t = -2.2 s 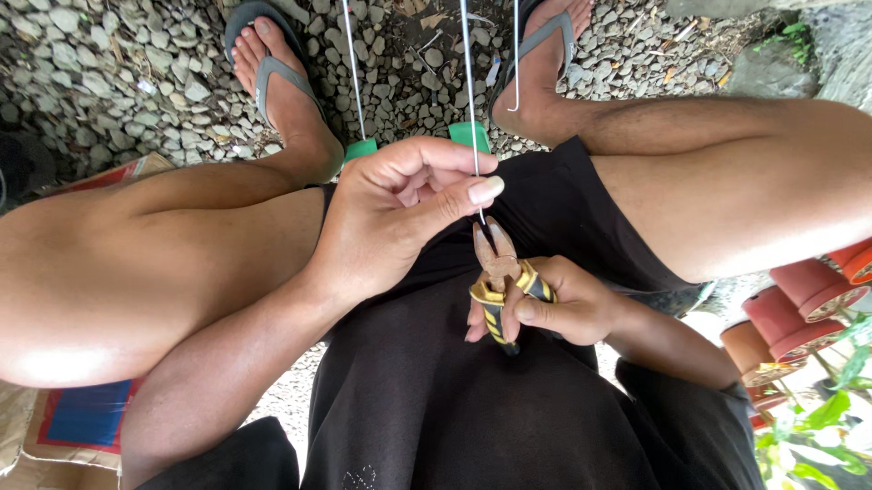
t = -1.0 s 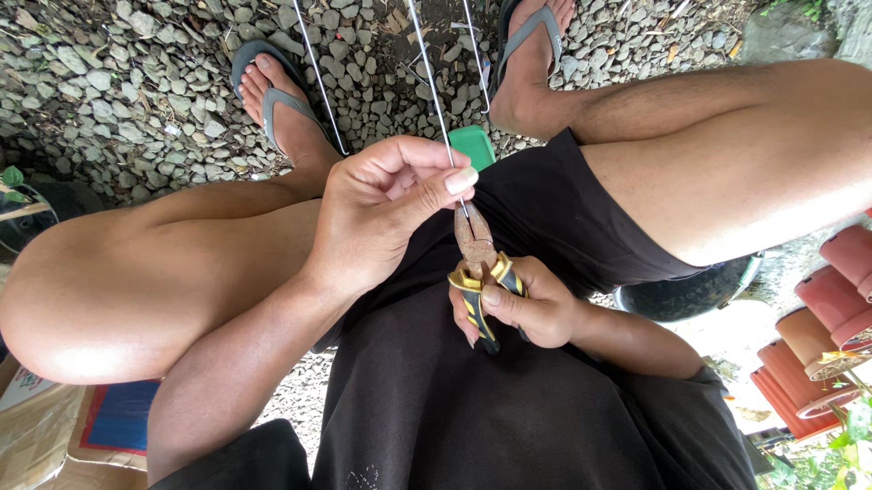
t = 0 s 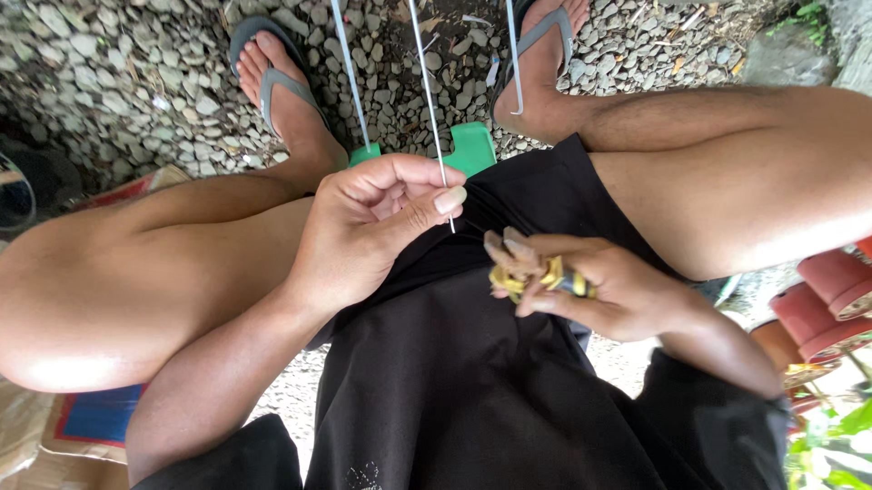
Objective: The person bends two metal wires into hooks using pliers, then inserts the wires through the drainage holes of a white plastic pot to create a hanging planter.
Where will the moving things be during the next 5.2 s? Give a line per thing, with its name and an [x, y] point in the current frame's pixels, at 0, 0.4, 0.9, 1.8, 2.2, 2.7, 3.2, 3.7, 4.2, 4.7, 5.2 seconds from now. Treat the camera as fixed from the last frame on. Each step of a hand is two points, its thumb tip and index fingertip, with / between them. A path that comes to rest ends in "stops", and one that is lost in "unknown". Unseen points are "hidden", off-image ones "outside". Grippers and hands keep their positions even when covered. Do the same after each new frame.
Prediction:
yellow and black pliers: [534, 274] [531, 241] [527, 221] [522, 222] [519, 222] [517, 220] [514, 198] [521, 194] [500, 242] stops
three-strand metal wire hanger: [426, 82] [417, 78] [414, 75] [426, 88] [423, 87] [422, 87] [416, 90] [388, 83] [380, 75] [405, 65] [411, 63]
left hand: [447, 202]/[457, 180] [433, 205]/[440, 185] [426, 207]/[433, 182] [425, 209]/[433, 180] [425, 209]/[430, 180] [424, 206]/[430, 185] [426, 212]/[428, 194] [400, 198]/[410, 175] [397, 205]/[404, 186] [400, 206]/[408, 185] [403, 202]/[411, 188]
right hand: [530, 306]/[523, 306] [530, 274]/[530, 245] [561, 246]/[540, 213] [575, 241]/[539, 209] [569, 244]/[531, 207] [532, 235]/[549, 211] [545, 168]/[575, 172] [538, 222]/[555, 189] [524, 265]/[518, 284] [519, 255]/[522, 280] [508, 263]/[536, 276]

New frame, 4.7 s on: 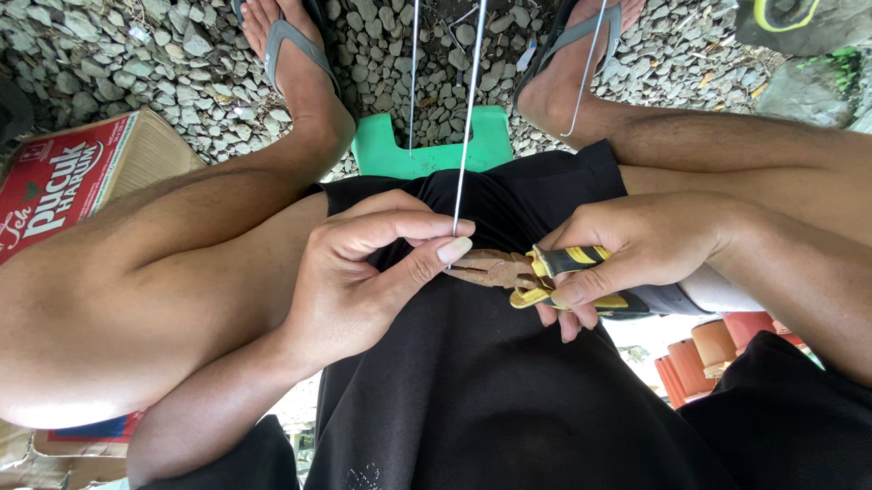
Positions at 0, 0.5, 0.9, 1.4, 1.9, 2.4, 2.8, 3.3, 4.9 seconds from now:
yellow and black pliers: [534, 275] [535, 272] [529, 254] [536, 238] [570, 220] [626, 128] hidden hidden hidden
three-strand metal wire hanger: [473, 88] [479, 87] [476, 86] [470, 78] [417, 87] [422, 85] [460, 70] [480, 78] outside
left hand: [454, 250]/[466, 231] [459, 248]/[468, 234] [457, 238]/[460, 228] [456, 226]/[459, 216] [418, 233]/[435, 216] [424, 229]/[436, 215] [435, 204]/[461, 197] [399, 188]/[462, 149] [43, 375]/[16, 351]
right hand: [557, 304]/[548, 317] [543, 307]/[561, 314] [528, 288]/[526, 268] [540, 272]/[549, 235] [559, 262]/[574, 246] [601, 178]/[612, 141] unknown

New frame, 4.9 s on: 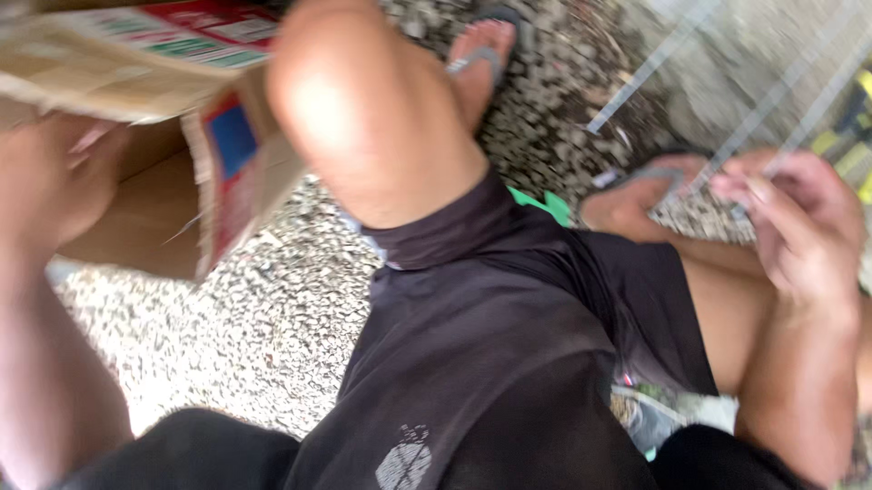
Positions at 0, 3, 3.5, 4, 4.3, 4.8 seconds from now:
three-strand metal wire hanger: [756, 116] outside outside [856, 50] [813, 135] [846, 145]
white plastic pot: hidden hidden [296, 33] [606, 246] [655, 282] [692, 249]
right hand: [760, 186]/[759, 180] [616, 181]/[615, 167] [663, 203]/[649, 186] [677, 211]/[677, 210] [710, 234]/[716, 236] [725, 278]/[752, 254]

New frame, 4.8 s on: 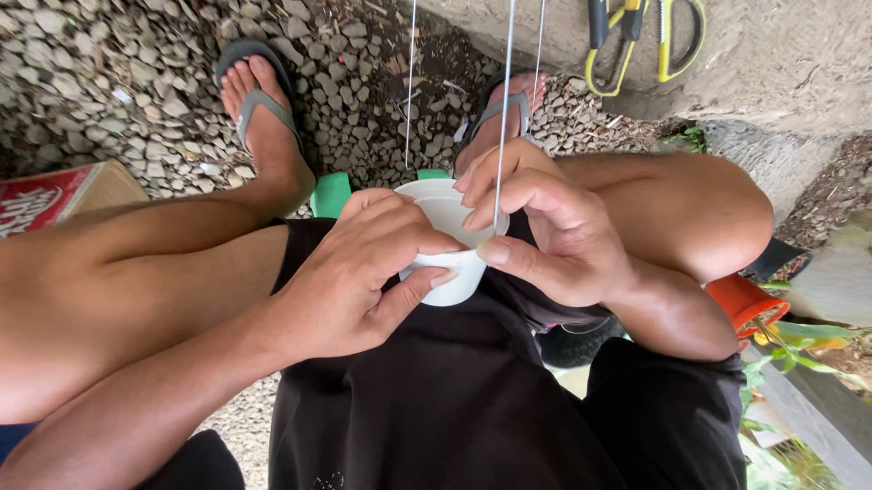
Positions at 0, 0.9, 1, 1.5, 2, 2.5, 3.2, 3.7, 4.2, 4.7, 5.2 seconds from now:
three-strand metal wire hanger: [507, 82] [499, 100] [499, 99] [492, 98] [474, 102] [468, 107] [446, 110] [387, 100] [468, 117] [460, 113] [470, 131]
white plastic pot: [446, 242] [455, 229] [454, 228] [446, 222] [433, 224] [434, 227] [444, 242] [417, 265] [375, 270] [413, 272] [440, 259]
left hand: [442, 282]/[455, 255] [466, 279]/[456, 257] [466, 277]/[456, 255] [478, 295]/[459, 251] [475, 269]/[438, 249] [476, 263]/[439, 246] [448, 269]/[420, 257] [396, 252]/[375, 242] [271, 187]/[322, 243] [312, 237]/[328, 154] [433, 257]/[429, 251]
right hand: [482, 255]/[486, 228] [474, 265]/[458, 213] [474, 261]/[457, 210] [472, 256]/[456, 209] [458, 249]/[443, 204] [455, 247]/[438, 205] [496, 169]/[493, 143] [473, 180]/[458, 147] [468, 262]/[464, 248] [446, 254]/[448, 239] [461, 256]/[442, 228]

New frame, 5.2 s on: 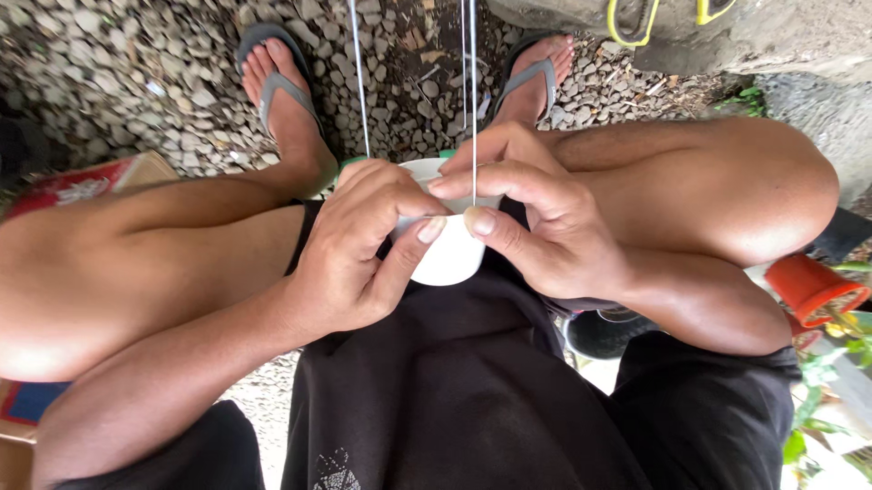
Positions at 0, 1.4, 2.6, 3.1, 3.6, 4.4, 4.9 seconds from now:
three-strand metal wire hanger: [474, 82] [484, 81] [480, 83] [476, 86] [484, 83] [419, 61] [397, 40]
white plastic pot: [444, 229] [450, 224] [448, 230] [449, 229] [449, 225] [436, 250] [377, 247]
left hand: [438, 226]/[433, 221] [455, 224]/[450, 219] [463, 222]/[449, 222] [470, 223]/[454, 222] [464, 218]/[452, 217] [429, 245]/[409, 240] [226, 160]/[321, 218]
right hand: [467, 224]/[445, 193] [475, 217]/[456, 187] [472, 231]/[488, 234] [470, 229]/[485, 231] [464, 225]/[476, 218] [458, 132]/[462, 87] [489, 190]/[481, 196]

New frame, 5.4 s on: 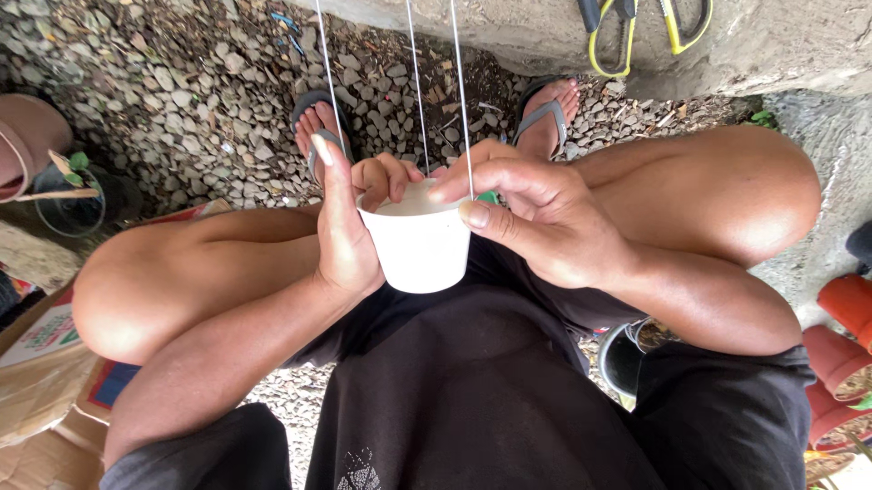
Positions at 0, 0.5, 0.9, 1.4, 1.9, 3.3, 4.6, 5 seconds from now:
three-strand metal wire hanger: [418, 82] [421, 98] [426, 97] [407, 88] [421, 74] outside outside outside
white plastic pot: [418, 238] [424, 238] [424, 237] [434, 221] [456, 203] [460, 174] [400, 169] [342, 130]
left hand: [317, 149]/[369, 207] [318, 151]/[374, 205] [323, 147]/[377, 204] [351, 151]/[391, 193] [405, 162]/[419, 147] [473, 243]/[449, 92] [437, 260]/[415, 106] [410, 220]/[333, 60]
right hand: [465, 216]/[443, 206] [462, 219]/[433, 200] [465, 219]/[436, 200] [484, 196]/[489, 168] [472, 248]/[514, 160] [572, 312]/[521, 67] [445, 258]/[387, 6] outside

